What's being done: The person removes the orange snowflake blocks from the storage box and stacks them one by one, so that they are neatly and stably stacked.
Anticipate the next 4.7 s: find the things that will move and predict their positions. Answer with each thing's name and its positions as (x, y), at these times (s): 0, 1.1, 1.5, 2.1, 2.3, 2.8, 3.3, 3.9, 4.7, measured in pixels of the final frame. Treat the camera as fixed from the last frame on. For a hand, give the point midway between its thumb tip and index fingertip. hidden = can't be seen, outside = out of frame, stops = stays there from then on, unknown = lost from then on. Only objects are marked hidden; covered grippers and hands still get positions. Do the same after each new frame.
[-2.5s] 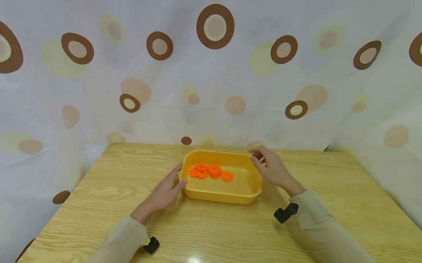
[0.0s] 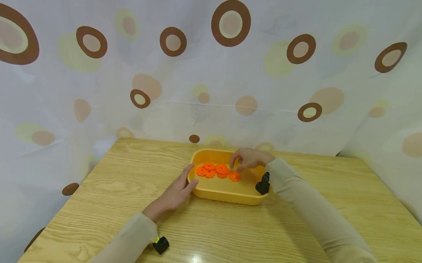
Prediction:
orange snowflake block: (235, 177) (234, 176) (233, 176) (233, 177) (234, 178) (233, 179) (232, 175) (231, 171) (233, 161)

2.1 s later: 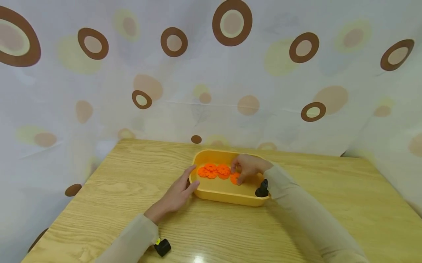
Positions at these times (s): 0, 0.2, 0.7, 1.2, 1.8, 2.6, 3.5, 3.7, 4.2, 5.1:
orange snowflake block: (235, 178) (236, 179) (235, 180) (234, 176) (233, 172) (235, 162) (252, 158) (256, 159) (272, 158) (287, 171)
right hand: (239, 177) (240, 178) (241, 177) (240, 176) (240, 171) (242, 163) (258, 160) (262, 161) (272, 160) (287, 172)

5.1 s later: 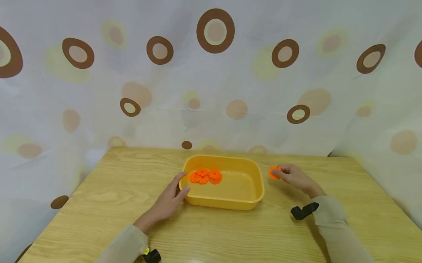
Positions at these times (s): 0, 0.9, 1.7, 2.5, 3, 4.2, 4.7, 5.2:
orange snowflake block: (275, 172) (274, 183) stops
right hand: (276, 174) (275, 182) (275, 177) (267, 168) (259, 158) (237, 155) (228, 158) (222, 165)

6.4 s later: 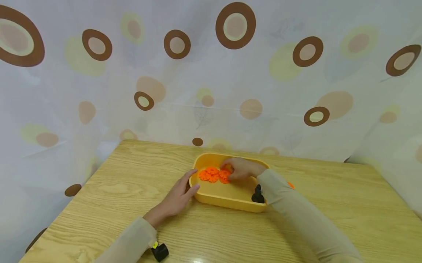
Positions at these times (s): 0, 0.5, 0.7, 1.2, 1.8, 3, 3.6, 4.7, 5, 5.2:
orange snowflake block: (224, 175) (226, 175) (226, 174) (226, 172) (234, 166) (260, 167) (280, 166) (288, 183) stops
right hand: (228, 173) (230, 174) (230, 173) (229, 171) (237, 167) (260, 166) (280, 166) (289, 181) stops

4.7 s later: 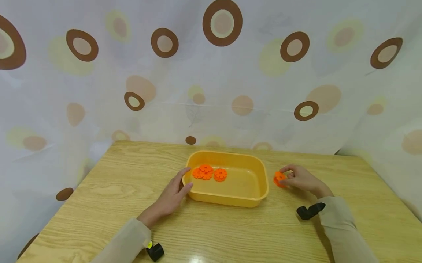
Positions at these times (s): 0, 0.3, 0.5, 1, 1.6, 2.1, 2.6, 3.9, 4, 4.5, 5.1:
right hand: (281, 176) (281, 177) (280, 177) (280, 177) (281, 179) (283, 178) (282, 176) (274, 161) (272, 160) (262, 155) (253, 155)

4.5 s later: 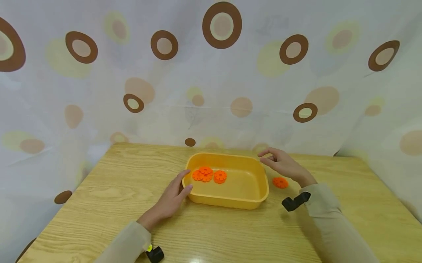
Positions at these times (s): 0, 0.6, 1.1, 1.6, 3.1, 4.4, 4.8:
right hand: (262, 157) (252, 157) (245, 160) (233, 162) (225, 175) stops

